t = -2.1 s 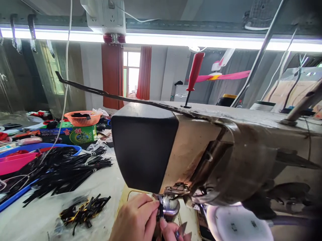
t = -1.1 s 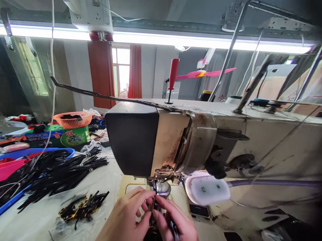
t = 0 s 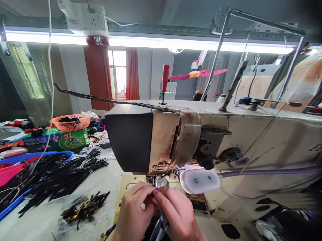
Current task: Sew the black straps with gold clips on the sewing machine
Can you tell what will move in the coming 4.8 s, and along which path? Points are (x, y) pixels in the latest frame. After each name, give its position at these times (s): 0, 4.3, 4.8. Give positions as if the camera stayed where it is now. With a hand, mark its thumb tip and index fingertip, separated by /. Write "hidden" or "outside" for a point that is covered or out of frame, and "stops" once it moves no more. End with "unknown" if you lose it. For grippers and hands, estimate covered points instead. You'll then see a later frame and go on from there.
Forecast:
black strap with gold clip: (154, 195) (157, 188) (156, 192)
left hand: (161, 196)/(172, 194) (161, 188)/(167, 189) (160, 188)/(167, 187)

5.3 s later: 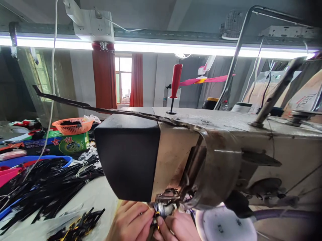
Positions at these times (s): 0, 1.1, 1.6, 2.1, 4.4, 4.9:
black strap with gold clip: (156, 215) (155, 206) (157, 212) (146, 225) (157, 217) (157, 219)
metal thread snips: hidden outside (178, 234) outside hidden hidden
left hand: (161, 214)/(168, 214) (162, 195)/(167, 195) (167, 218)/(164, 213) (160, 229)/(160, 226) (169, 213)/(170, 220) (160, 218)/(173, 216)
right hand: (175, 225)/(172, 221) (184, 220)/(176, 211) (190, 240)/(188, 221) (172, 233)/(169, 236) unknown

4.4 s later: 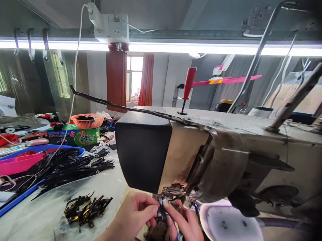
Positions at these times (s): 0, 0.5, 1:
left hand: (174, 207)/(174, 214) (164, 211)/(177, 211) (165, 210)/(176, 211)

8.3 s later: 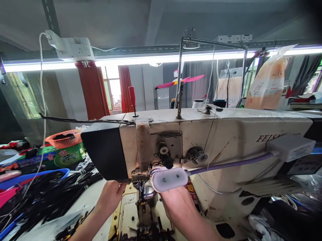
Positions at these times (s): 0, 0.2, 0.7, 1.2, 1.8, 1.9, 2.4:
black strap with gold clip: hidden hidden (140, 207) (143, 206) (146, 212) (146, 211) (146, 203)
metal thread snips: hidden (171, 230) (147, 235) (147, 235) (152, 233) stops
left hand: (138, 184)/(146, 184) (101, 224)/(110, 219) (153, 209)/(157, 203) (155, 206)/(158, 203) (153, 206)/(159, 203) (153, 204)/(159, 203) (152, 201)/(159, 196)

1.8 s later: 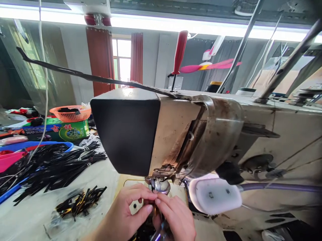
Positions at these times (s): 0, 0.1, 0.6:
black strap with gold clip: (154, 207) (155, 207) (156, 198)
left hand: (163, 202)/(171, 202) (164, 201)/(172, 202) (162, 198)/(172, 194)

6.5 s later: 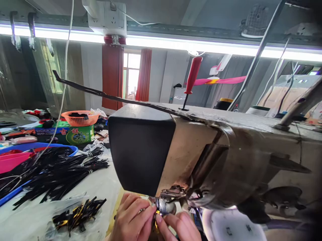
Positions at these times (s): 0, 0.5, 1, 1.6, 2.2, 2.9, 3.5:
black strap with gold clip: (157, 212) (157, 207) (155, 204) (158, 203) (160, 201) stops
left hand: (161, 210)/(170, 210) (159, 206)/(168, 207) (171, 189)/(172, 190) (168, 196)/(164, 204) (171, 204)/(163, 211) (171, 202)/(167, 210) (172, 204)/(169, 209)

